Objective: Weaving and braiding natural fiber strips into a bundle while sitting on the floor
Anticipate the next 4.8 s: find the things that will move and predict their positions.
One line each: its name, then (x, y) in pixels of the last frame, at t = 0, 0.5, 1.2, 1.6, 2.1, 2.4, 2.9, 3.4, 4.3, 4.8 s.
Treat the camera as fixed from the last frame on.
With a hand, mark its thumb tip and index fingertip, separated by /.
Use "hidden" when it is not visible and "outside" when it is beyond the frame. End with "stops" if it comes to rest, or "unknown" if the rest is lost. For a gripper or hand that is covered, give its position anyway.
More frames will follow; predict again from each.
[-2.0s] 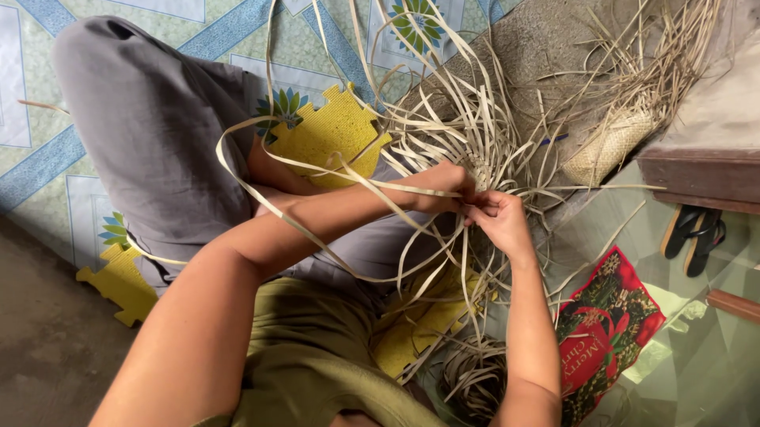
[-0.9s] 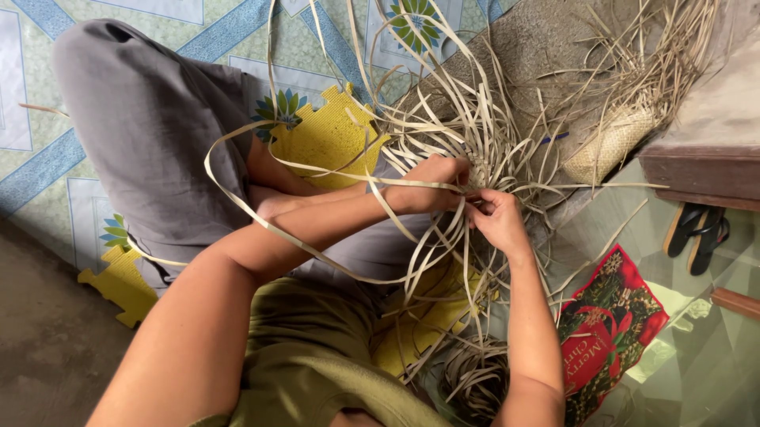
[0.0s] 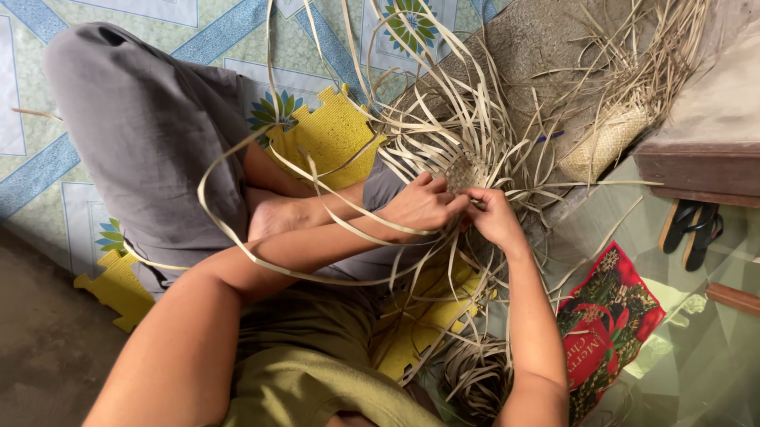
left hand: (457, 204)/(456, 201) (459, 203)/(458, 194) (477, 200)/(471, 191) (520, 17)/(552, 26) (433, 197)/(434, 190) (438, 199)/(429, 196) (448, 204)/(440, 196) (464, 197)/(445, 200) (449, 195)/(450, 197) (453, 199)/(456, 194)
right hand: (459, 200)/(449, 199) (455, 207)/(451, 202) (446, 206)/(445, 203) (445, 205)/(446, 200) (445, 207)/(452, 199) (447, 209)/(455, 200) (447, 208)/(456, 198) (448, 206)/(463, 193) (759, 255)/(752, 209) (464, 201)/(463, 195)

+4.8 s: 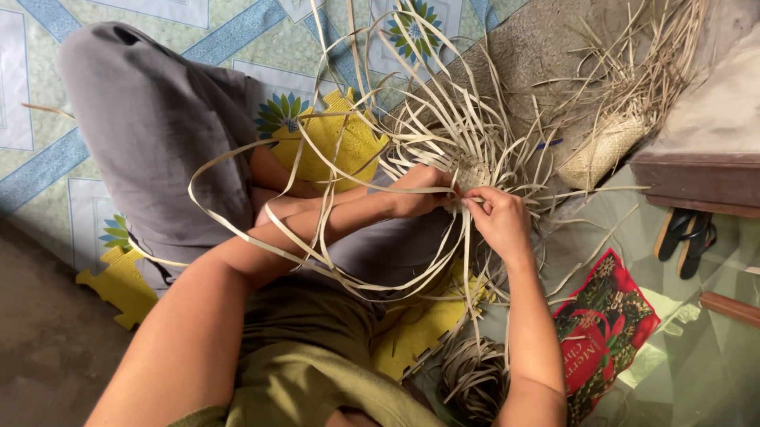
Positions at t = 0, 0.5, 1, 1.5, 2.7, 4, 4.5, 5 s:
partly woven fiber basket with long loose strips: (470, 176) (470, 179) (473, 180) (473, 178) (470, 178) (475, 191) (479, 196) (477, 190)
right hand: (466, 204)/(465, 198) (460, 204)/(458, 198) (454, 213)/(456, 201) (458, 207)/(456, 204) (458, 204)/(457, 199) (431, 320)/(476, 234) (480, 264)/(501, 232) (435, 276)/(433, 267)

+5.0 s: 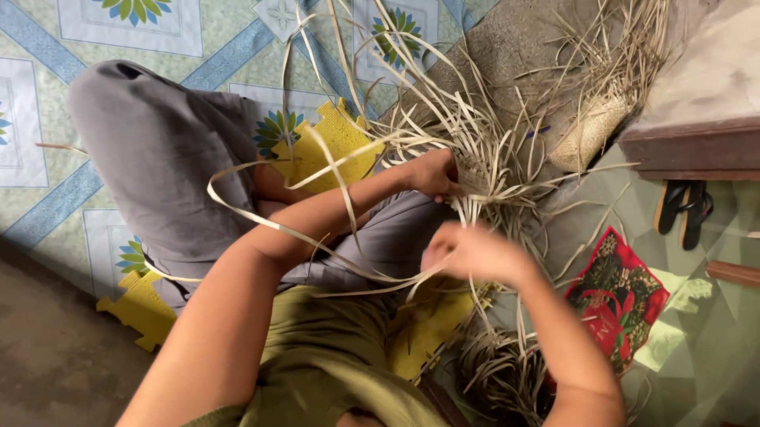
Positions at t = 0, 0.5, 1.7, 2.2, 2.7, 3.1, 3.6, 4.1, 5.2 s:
partly woven fiber basket with long loose strips: (470, 178) (468, 172) (470, 178) (465, 173) (471, 177) (457, 173) (460, 165) (458, 173) (472, 221)
left hand: (462, 196)/(456, 198) (458, 197)/(449, 201) (464, 189)/(461, 182) outside (397, 200)/(408, 199) (387, 204)/(412, 182) (386, 185)/(407, 187) (432, 157)/(423, 158) (673, 106)/(702, 36)
right hand: (438, 260)/(436, 253) (459, 199)/(466, 188) (444, 200)/(450, 192) (441, 195)/(448, 195) (471, 172)/(469, 167) (394, 199)/(395, 159) (413, 150)/(422, 125) (413, 180)/(435, 136) (466, 203)/(448, 213)

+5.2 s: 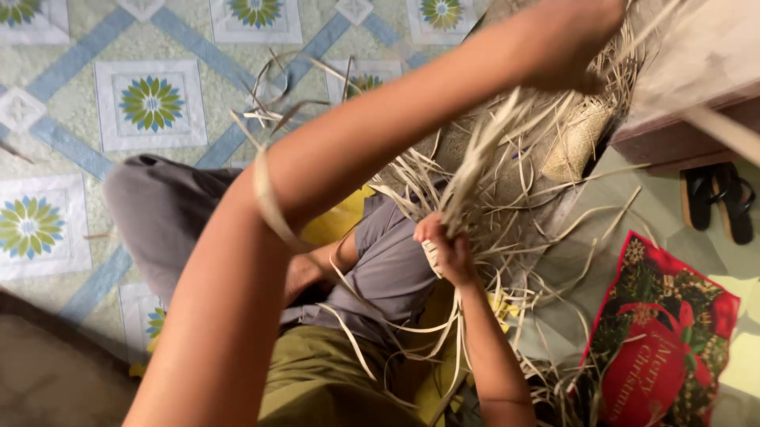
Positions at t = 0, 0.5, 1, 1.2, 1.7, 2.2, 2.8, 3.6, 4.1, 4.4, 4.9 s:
partly woven fiber basket with long loose strips: (442, 243) (468, 225) (474, 218) (462, 222) (454, 226) (453, 229) (460, 225) (461, 220) (450, 231) (455, 228) (464, 226)
left hand: (598, 98)/(596, 34) (240, 324)/(267, 307) (443, 358)/(447, 350) (436, 286)/(433, 282) (447, 226)/(446, 195) (453, 216)/(447, 205) (471, 231)/(465, 205) (471, 229)/(469, 218) (470, 242)/(474, 220) (484, 235)/(481, 214) (469, 233)/(468, 219)
right hand: (435, 227)/(425, 240) (512, 172)/(505, 185) (509, 149)/(499, 167) (497, 158)/(486, 178) (476, 193)/(479, 219) (449, 243)/(463, 241) (467, 239)/(479, 233) (464, 231)/(482, 229) (463, 232)/(470, 231) (454, 240)/(471, 230) (467, 229)/(482, 225)

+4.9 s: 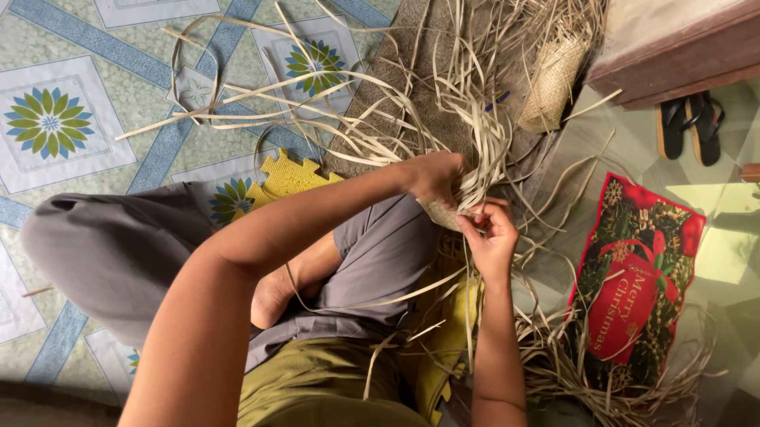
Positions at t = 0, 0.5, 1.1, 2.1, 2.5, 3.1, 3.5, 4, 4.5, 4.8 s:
left hand: (458, 217)/(455, 201) (459, 217)/(458, 197) (459, 203)/(453, 188) (448, 202)/(445, 193) (453, 198)/(448, 196) (432, 207)/(445, 187) (440, 214)/(445, 198) (435, 205)/(446, 202) (438, 200)/(443, 193) (446, 197)/(448, 181)
right hand: (456, 215)/(470, 209) (446, 219)/(463, 213) (450, 211)/(467, 197) (448, 207)/(468, 193) (444, 209)/(459, 199) (436, 214)/(453, 200) (437, 204)/(445, 207) (430, 207)/(446, 190) (434, 206)/(442, 199) (425, 206)/(431, 199)

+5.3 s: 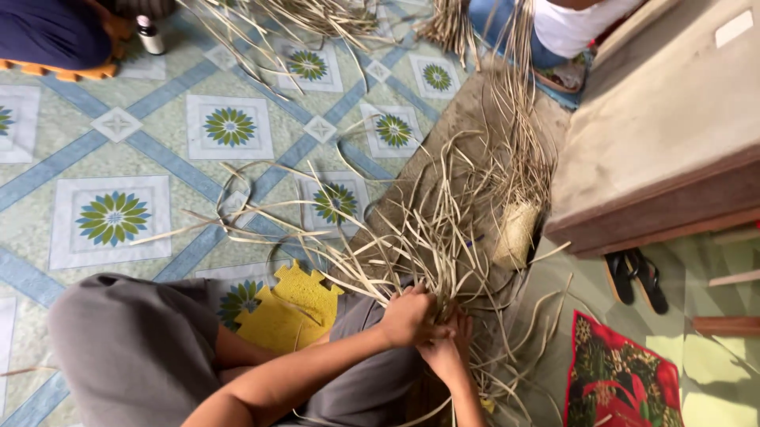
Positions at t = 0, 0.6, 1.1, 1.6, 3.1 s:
partly woven fiber basket with long loose strips: (439, 318) (435, 337) (436, 348) (425, 329) (448, 336)
left hand: (451, 337)/(429, 314) (441, 333)/(442, 323) (452, 340)/(446, 346) (433, 376)/(438, 379) (422, 335)/(439, 296)
right hand: (416, 336)/(442, 299) (439, 314)/(435, 302) (427, 294)/(440, 276) (437, 286)/(446, 273) (482, 273)/(496, 258)

